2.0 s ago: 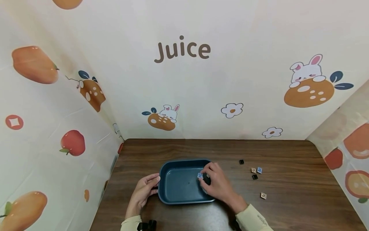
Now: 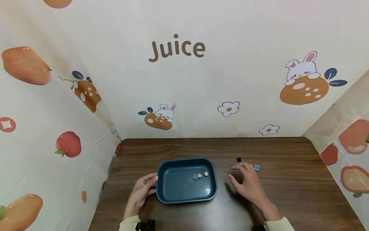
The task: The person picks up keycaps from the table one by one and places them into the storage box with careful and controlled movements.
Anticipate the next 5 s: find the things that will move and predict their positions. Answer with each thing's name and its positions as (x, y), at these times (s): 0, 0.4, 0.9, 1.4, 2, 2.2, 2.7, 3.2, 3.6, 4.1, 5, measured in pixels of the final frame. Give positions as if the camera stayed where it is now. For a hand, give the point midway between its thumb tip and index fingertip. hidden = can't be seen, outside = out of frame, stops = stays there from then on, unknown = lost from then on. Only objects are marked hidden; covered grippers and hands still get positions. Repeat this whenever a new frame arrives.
right hand: (232, 174) (244, 176) (250, 179) (253, 182) (257, 187) (256, 187) (257, 190) (257, 191) (258, 192) (260, 194) (262, 196)

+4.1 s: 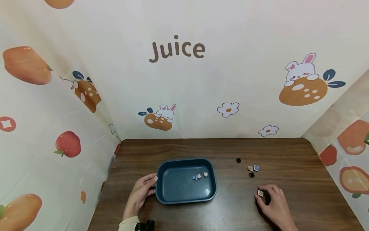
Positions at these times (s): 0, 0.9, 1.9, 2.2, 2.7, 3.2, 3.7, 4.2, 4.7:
beige keycap: (260, 193) (260, 193) (258, 191) (257, 190) (253, 185) (249, 184) (243, 181) (240, 180) (237, 179)
right hand: (259, 195) (261, 197) (260, 195) (258, 193) (254, 188) (250, 187) (245, 184) (242, 182) (238, 181)

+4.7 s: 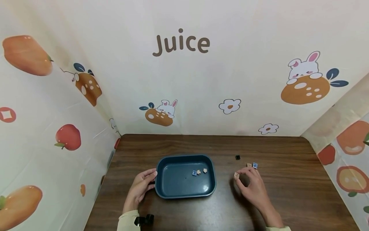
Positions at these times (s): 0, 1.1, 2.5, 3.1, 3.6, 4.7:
beige keycap: (236, 175) (232, 172) (221, 168) (216, 169) (214, 168) (206, 170)
right hand: (238, 178) (232, 175) (221, 170) (216, 171) (213, 170) (206, 173)

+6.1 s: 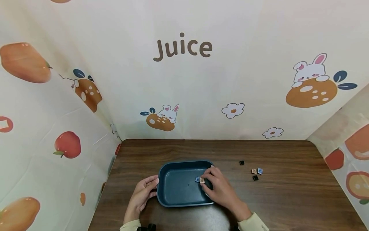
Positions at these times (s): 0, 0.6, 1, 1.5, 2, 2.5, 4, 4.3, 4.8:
beige keycap: (202, 181) (200, 192) stops
right hand: (201, 184) (201, 183) (212, 177) (240, 173) (257, 175) (264, 178) (264, 176) (263, 175) (257, 173)

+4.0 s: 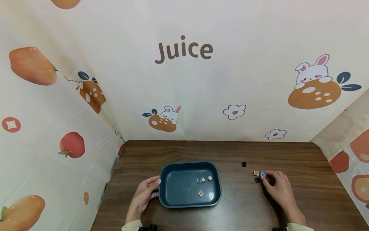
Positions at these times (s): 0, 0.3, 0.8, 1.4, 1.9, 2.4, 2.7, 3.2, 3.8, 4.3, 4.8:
blue keycap: (263, 174) (263, 173) (257, 172) (242, 167) (230, 166) (220, 168) (216, 170) (211, 171) (208, 173) (206, 174) (205, 176)
right hand: (266, 178) (266, 177) (259, 175) (244, 171) (232, 170) (221, 172) (217, 173) (211, 174) (208, 177) (206, 178) (206, 179)

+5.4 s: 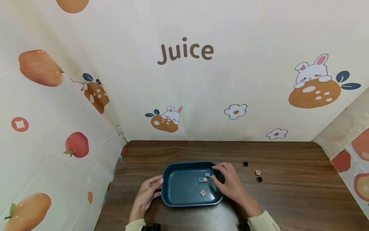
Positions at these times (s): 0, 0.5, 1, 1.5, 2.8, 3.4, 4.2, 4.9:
right hand: (212, 175) (227, 170) (234, 170) (240, 171) (259, 177) (261, 180) stops

